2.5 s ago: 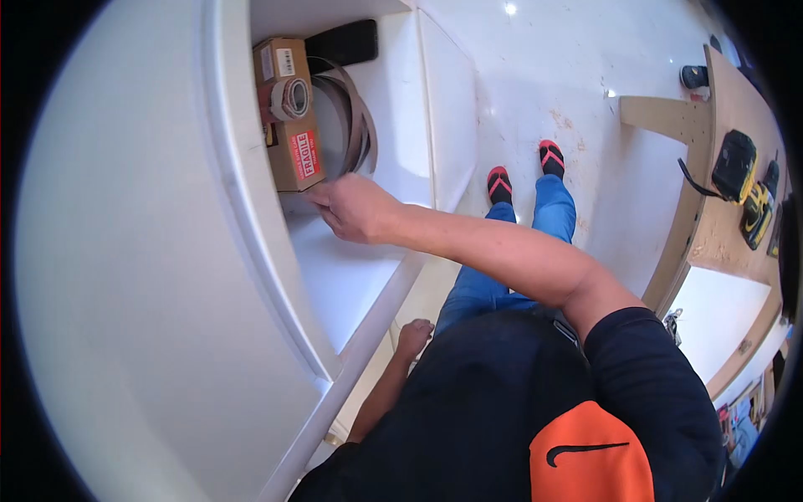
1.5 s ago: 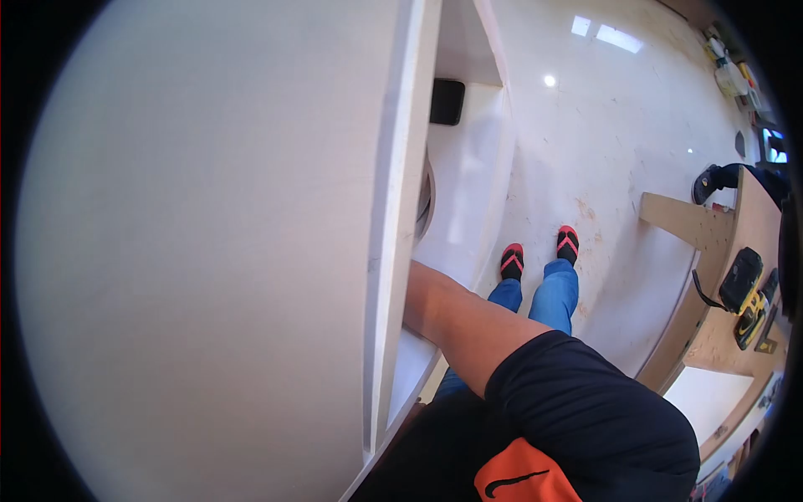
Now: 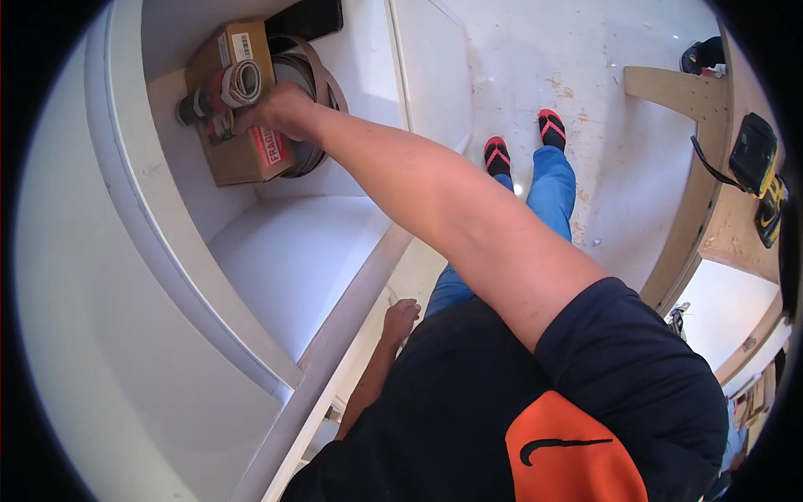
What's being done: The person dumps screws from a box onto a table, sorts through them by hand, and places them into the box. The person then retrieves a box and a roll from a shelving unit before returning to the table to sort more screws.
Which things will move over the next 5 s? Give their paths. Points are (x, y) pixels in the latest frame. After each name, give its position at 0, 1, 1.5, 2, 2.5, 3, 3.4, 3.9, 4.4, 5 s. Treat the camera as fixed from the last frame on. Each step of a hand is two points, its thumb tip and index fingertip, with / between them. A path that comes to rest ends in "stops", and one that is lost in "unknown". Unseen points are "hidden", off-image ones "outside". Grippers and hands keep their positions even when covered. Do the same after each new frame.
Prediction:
cardboard box with rolled cloth: (238, 107) (479, 44) (693, 74) (738, 103) (679, 59) (677, 58) (703, 61) (435, 102) (261, 99) (261, 99)
coil of brown edge banding: (307, 94) (307, 94) (307, 94) (298, 129) (452, 56) (373, 86) (294, 125) stops
left hand: (418, 307)/(415, 303) (441, 286)/(436, 279) (439, 137)/(380, 105) (357, 115)/(351, 122) (496, 155)/(499, 140) (437, 146)/(431, 148) (350, 123)/(314, 113) (463, 271)/(450, 255) (448, 289)/(438, 278) (444, 283)/(436, 278)
right hand: (250, 135)/(234, 123) (537, 147)/(537, 123) (697, 194)/(692, 168) (734, 237)/(725, 184) (709, 213)/(711, 162) (714, 210)/(712, 167) (712, 202)/(712, 151) (509, 169)/(504, 119) (362, 135)/(370, 127) (343, 280)/(331, 268)

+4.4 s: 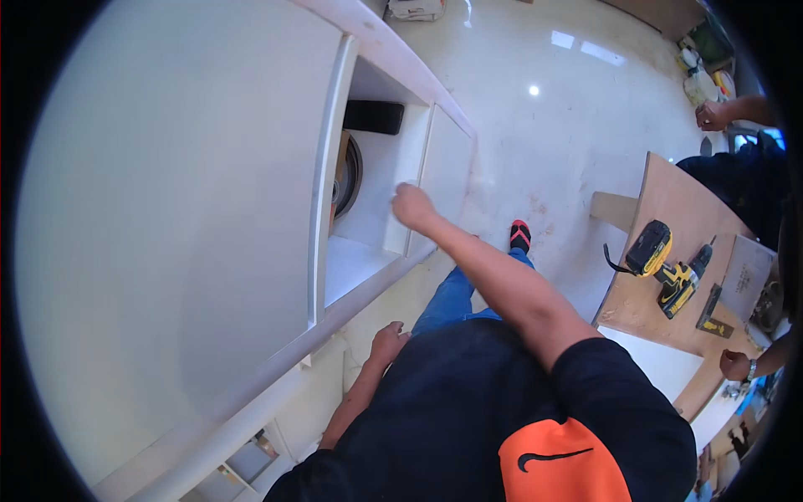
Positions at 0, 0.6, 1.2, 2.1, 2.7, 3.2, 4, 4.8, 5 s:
left hand: (409, 335)/(401, 327) (406, 331)/(399, 328) (421, 344)/(414, 347) (422, 305)/(415, 303) (396, 310)/(391, 305) (425, 342)/(420, 331) (482, 361)/(490, 349) (446, 428)/(455, 420) (442, 451)/(452, 445)
right hand: (392, 202)/(396, 199) (385, 267)/(372, 264) (323, 220)/(312, 201) (567, 288)/(559, 287) (495, 406)/(493, 400) (483, 464)/(480, 457) (425, 487)/(428, 484) (392, 495)/(392, 494) (390, 497)/(389, 496)

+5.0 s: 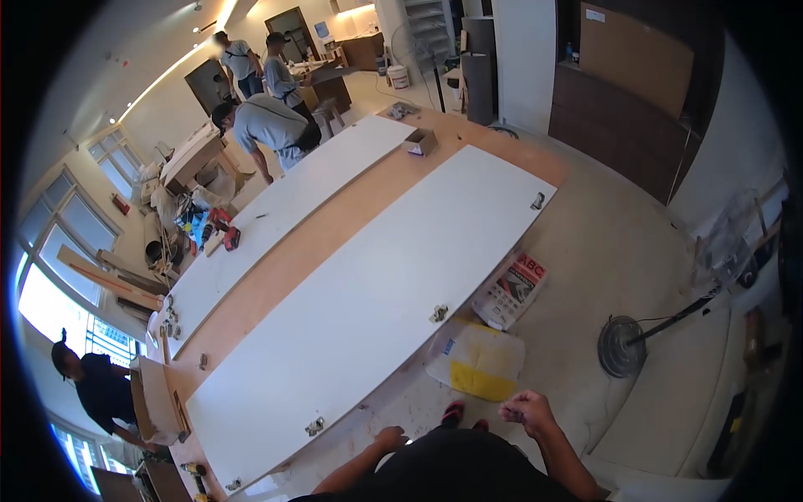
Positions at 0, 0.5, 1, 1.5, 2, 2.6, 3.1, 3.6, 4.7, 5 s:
left hand: (408, 440)/(402, 433) (497, 346)/(496, 335) (491, 257)/(469, 248) (486, 239)/(460, 238) (486, 206)/(462, 206) (537, 160)/(517, 156) (539, 155)/(520, 154) (526, 159)/(511, 160) (470, 104)/(465, 105) (439, 106)/(433, 107)
right hand: (510, 402)/(513, 401) (550, 373)/(549, 372) (627, 312)/(626, 313) (642, 285)/(637, 286) (638, 217)/(634, 218) (619, 166)/(618, 167) (600, 133)/(598, 133) (569, 115)/(568, 115) (480, 86)/(480, 87) (461, 84)/(461, 86)

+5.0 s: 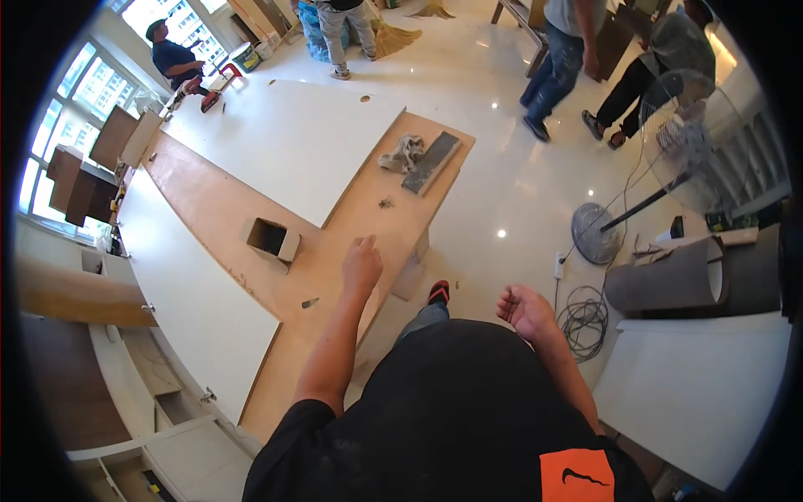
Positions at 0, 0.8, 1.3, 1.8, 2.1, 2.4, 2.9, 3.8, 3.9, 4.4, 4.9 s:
handful of small dark screws: (386, 202) (376, 203) (369, 204) (417, 229) (420, 230) (416, 228) (406, 226) (417, 232) (419, 231) (407, 225) (408, 230)
left hand: (374, 250)/(373, 236) (382, 219)/(382, 218) (368, 202)/(371, 203) (371, 208)/(367, 189) (380, 224)/(380, 210) (376, 232)/(375, 232) (393, 224)/(394, 222) (376, 222)/(378, 220) (376, 223)/(377, 221) (397, 221)/(395, 217) (366, 233)/(368, 228)
right hand: (515, 288)/(509, 288) (445, 208)/(440, 212) (398, 198)/(394, 209) (408, 214)/(405, 221) (411, 213)/(408, 221) (407, 214)/(405, 220) (396, 212)/(388, 221) (408, 217)/(406, 226) (408, 217)/(406, 226) (392, 215)/(389, 223) (396, 219)/(397, 226)

